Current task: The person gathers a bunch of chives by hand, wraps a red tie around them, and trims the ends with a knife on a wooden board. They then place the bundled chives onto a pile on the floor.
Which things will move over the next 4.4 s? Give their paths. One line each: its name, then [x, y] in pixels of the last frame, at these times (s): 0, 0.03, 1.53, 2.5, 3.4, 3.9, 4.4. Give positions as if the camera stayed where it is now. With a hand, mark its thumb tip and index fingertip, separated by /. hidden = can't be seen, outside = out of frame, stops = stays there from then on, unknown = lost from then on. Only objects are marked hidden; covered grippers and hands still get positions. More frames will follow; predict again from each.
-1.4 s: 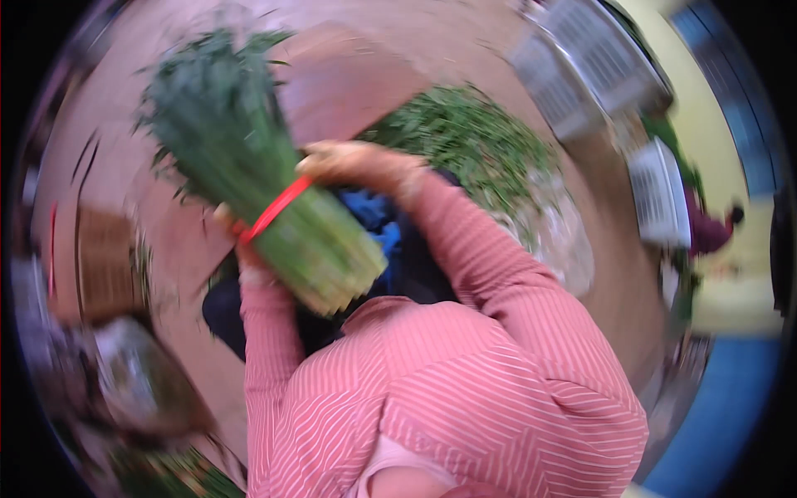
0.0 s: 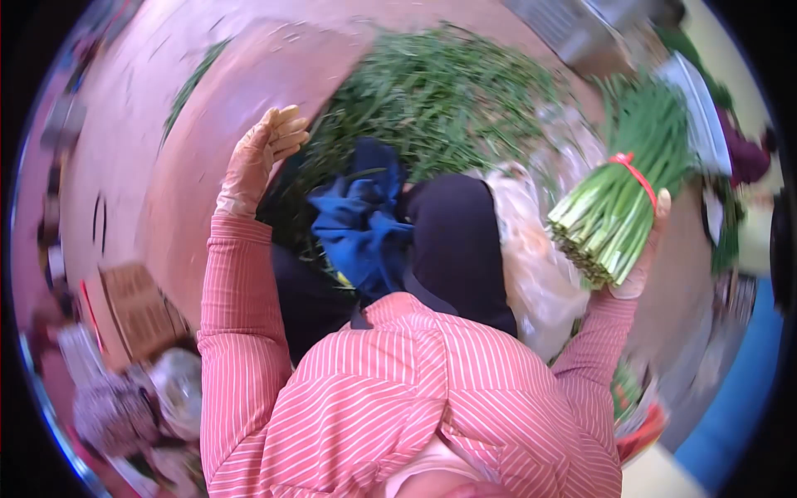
bundle of chives with red tie: [626, 181] [596, 149] [97, 237] hidden outside outside outside
left hand: [264, 119]/[293, 118] [244, 128]/[273, 123] [200, 386]/[223, 360] [244, 466]/[250, 455] outside [281, 467]/[272, 454] [188, 348]/[194, 346]
right hand: [664, 203]/[621, 172] [643, 158]/[590, 133] [84, 223]/[106, 212] [116, 312]/[119, 305] outside outside outside

